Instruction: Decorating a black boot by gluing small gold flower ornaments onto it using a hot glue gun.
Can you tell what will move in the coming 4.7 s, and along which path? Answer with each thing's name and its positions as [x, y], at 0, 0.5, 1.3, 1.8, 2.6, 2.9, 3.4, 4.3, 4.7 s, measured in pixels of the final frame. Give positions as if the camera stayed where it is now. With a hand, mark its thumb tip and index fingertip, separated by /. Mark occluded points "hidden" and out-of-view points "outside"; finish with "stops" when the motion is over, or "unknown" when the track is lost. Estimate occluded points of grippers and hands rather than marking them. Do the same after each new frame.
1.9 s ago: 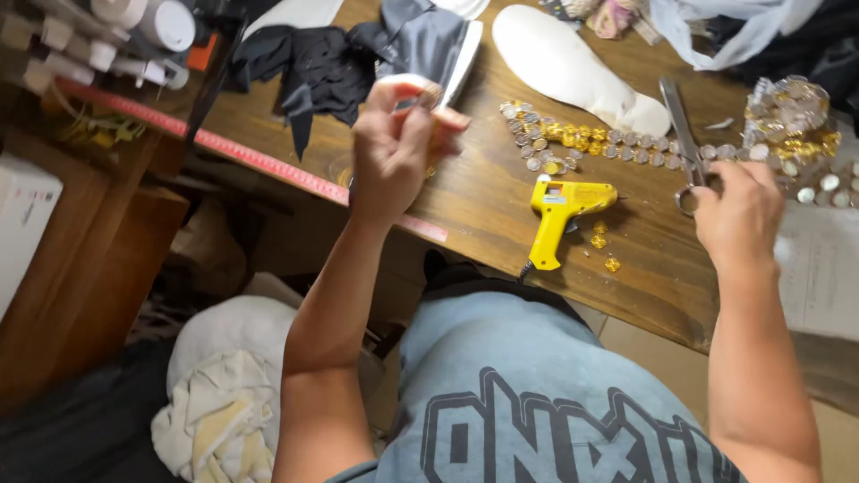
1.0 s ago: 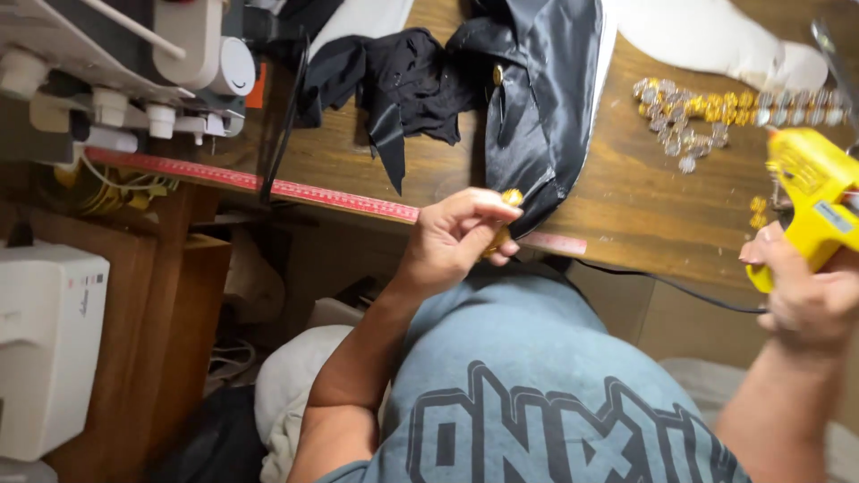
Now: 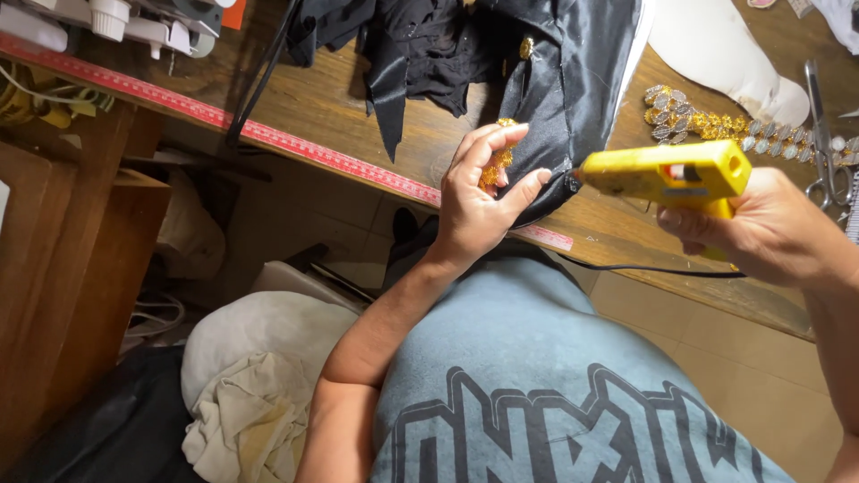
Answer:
yellow hot glue gun: [678, 177] [683, 149] [674, 112] [669, 98] [663, 59] [662, 43] [709, 136] [650, 168] [650, 168]
gold flower trim strip: [498, 161] [504, 146] [450, 159] [440, 164] [423, 163] [420, 167] [466, 187] [597, 146] [587, 123]
left hand: [543, 172]/[523, 132] [500, 160]/[507, 122] [451, 188]/[448, 127] [445, 189]/[439, 131] [427, 191]/[419, 134] [420, 191]/[413, 139] [466, 223]/[451, 130] [608, 178]/[592, 85] [584, 129]/[585, 50]
right hand: [667, 218]/[667, 228] [670, 194]/[678, 203] [665, 151]/[676, 176] [661, 139]/[658, 138] [644, 93]/[682, 148] [644, 78]/[672, 133] [695, 183]/[734, 137] [578, 232]/[608, 198] [586, 201]/[598, 190]

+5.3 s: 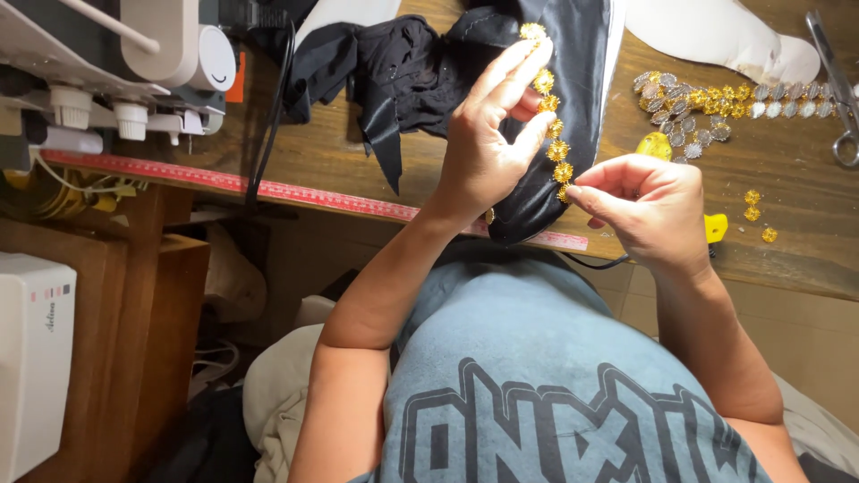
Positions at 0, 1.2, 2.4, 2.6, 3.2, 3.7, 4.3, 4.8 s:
gold flower trim strip: [550, 114] [544, 104] [532, 80] [534, 80] [536, 74] [540, 75] [540, 94] [543, 109]
left hand: [545, 116]/[548, 52] [543, 97]/[553, 48] [527, 61]/[527, 54] [528, 55]/[529, 46] [519, 41]/[522, 33] [516, 56]/[518, 38] [518, 42]/[519, 28] [526, 39]/[523, 18]
right hand: [569, 190]/[578, 186] [539, 185]/[551, 146] [489, 147]/[517, 109] [487, 148]/[522, 108] [487, 135]/[521, 88] [489, 123]/[516, 79] [501, 149]/[490, 135] [600, 213]/[590, 221]

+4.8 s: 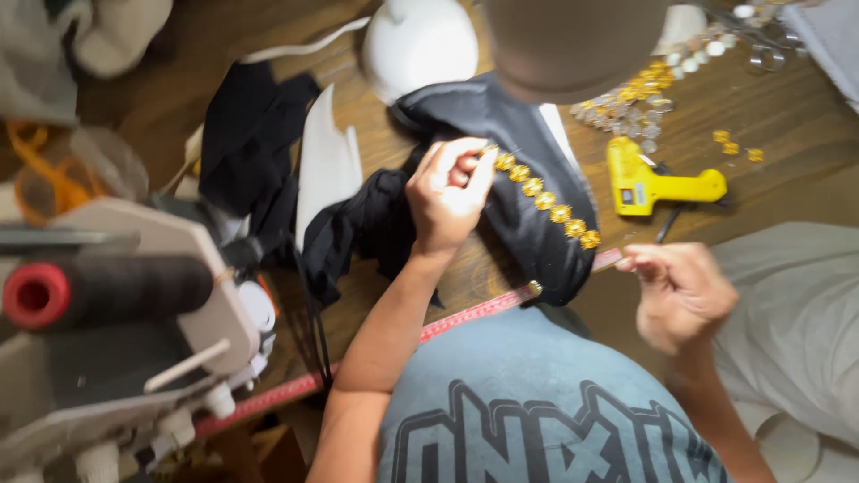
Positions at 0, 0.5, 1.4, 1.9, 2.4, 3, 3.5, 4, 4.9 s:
yellow hot glue gun: [644, 182] [644, 182] [644, 182] [701, 187] [699, 186] [574, 117] [573, 112] [570, 111] [558, 117]
black satin boot: [526, 185] [536, 173] [514, 179] [514, 179] [514, 173] stops
left hand: [493, 153]/[484, 144] [527, 162]/[491, 119] [440, 185]/[437, 163] [463, 155]/[462, 146] [440, 123]/[436, 129] [440, 132]/[442, 131] [454, 150]/[459, 129] [464, 144]/[458, 128] [477, 163]/[472, 162]
right hand: [641, 251]/[633, 255] [552, 216]/[609, 170] [656, 219]/[669, 183] [688, 192]/[717, 174] [653, 210]/[653, 172] [586, 136]/[548, 122] [585, 122]/[555, 129] [588, 117]/[563, 133] [570, 116]/[554, 136]

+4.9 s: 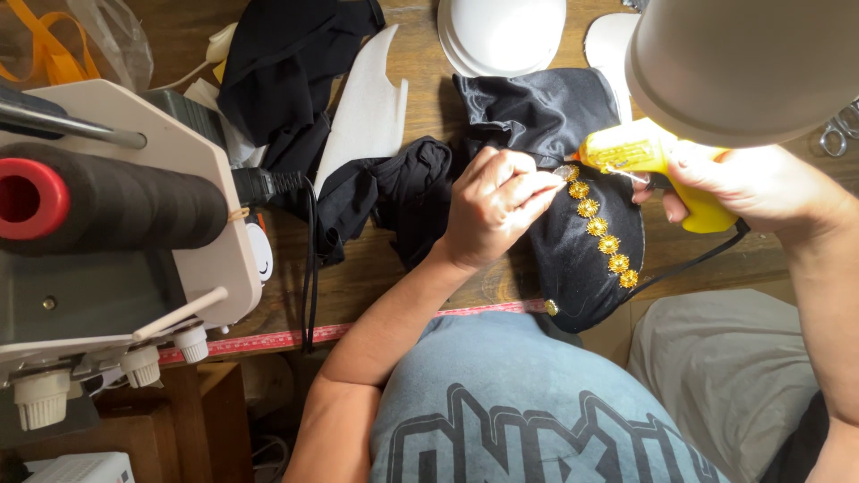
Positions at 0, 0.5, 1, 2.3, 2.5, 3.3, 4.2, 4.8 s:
yellow hot glue gun: [658, 158] [654, 153] [655, 154] [771, 219] [808, 270] [778, 214] [754, 238] [754, 238]
gold flower trim strip: [596, 225] [596, 225] [596, 225] [670, 218] stops
left hand: [558, 181]/[555, 179] [555, 181]/[558, 174] [549, 172]/[547, 176] [521, 151]/[565, 153] [562, 149]/[542, 100] [586, 289]/[573, 257] [625, 291]/[626, 250] [510, 221]/[523, 230]
right hand: [667, 159]/[634, 172] [657, 157]/[638, 172] [658, 152]/[621, 145] [819, 242]/[708, 195] [849, 306]/[762, 272] [735, 247]/[834, 226] [623, 311]/[644, 284] [633, 310]/[663, 289]

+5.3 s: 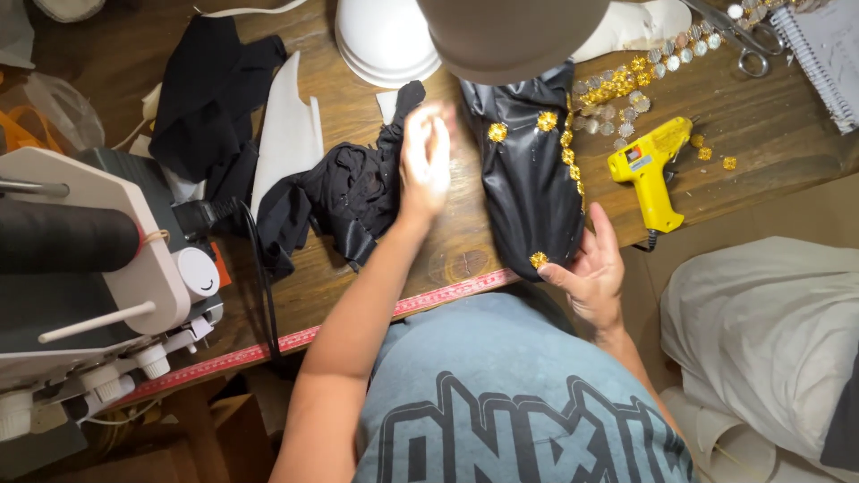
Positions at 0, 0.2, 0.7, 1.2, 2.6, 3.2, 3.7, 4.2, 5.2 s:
black satin boot: [528, 168] [511, 170] [514, 157] [516, 158] [521, 153] [524, 163] [509, 164] [509, 169] [498, 168]
left hand: [439, 121]/[441, 109] [408, 60]/[423, 39] [460, 136]/[474, 104] [436, 165]/[464, 116] [533, 59]/[540, 46] [568, 65]/[582, 46] [508, 59]/[528, 71] [552, 89]/[525, 67] [552, 99]/[520, 71]
right hand: [541, 270]/[596, 207] [522, 279]/[571, 206] [554, 239]/[584, 134] [576, 210]/[592, 96] outside [554, 58]/[569, 31] [592, 83]/[595, 72] [551, 119]/[561, 112] [560, 129]/[588, 117]

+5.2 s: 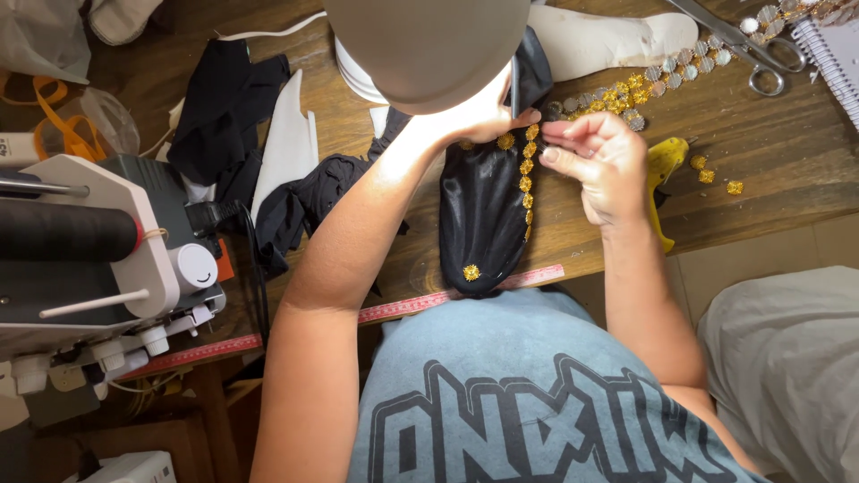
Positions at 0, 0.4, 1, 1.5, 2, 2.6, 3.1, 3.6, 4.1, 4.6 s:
left hand: [536, 115]/[507, 87] [551, 131]/[490, 103] [534, 128]/[506, 88] [541, 117]/[503, 81] [523, 82]/[500, 81] [458, 78]/[451, 78] [424, 141]/[410, 133] [467, 84]/[453, 64] [456, 209]/[445, 203] [450, 247]/[460, 228]
right hand: [538, 146]/[567, 134] [525, 131]/[553, 124] [538, 180]/[539, 150] [541, 186]/[542, 169] [516, 147]/[525, 141] [546, 181]/[538, 197] [572, 212]/[569, 212] [531, 241]/[538, 236] [628, 235]/[621, 248] [556, 228]/[550, 238]

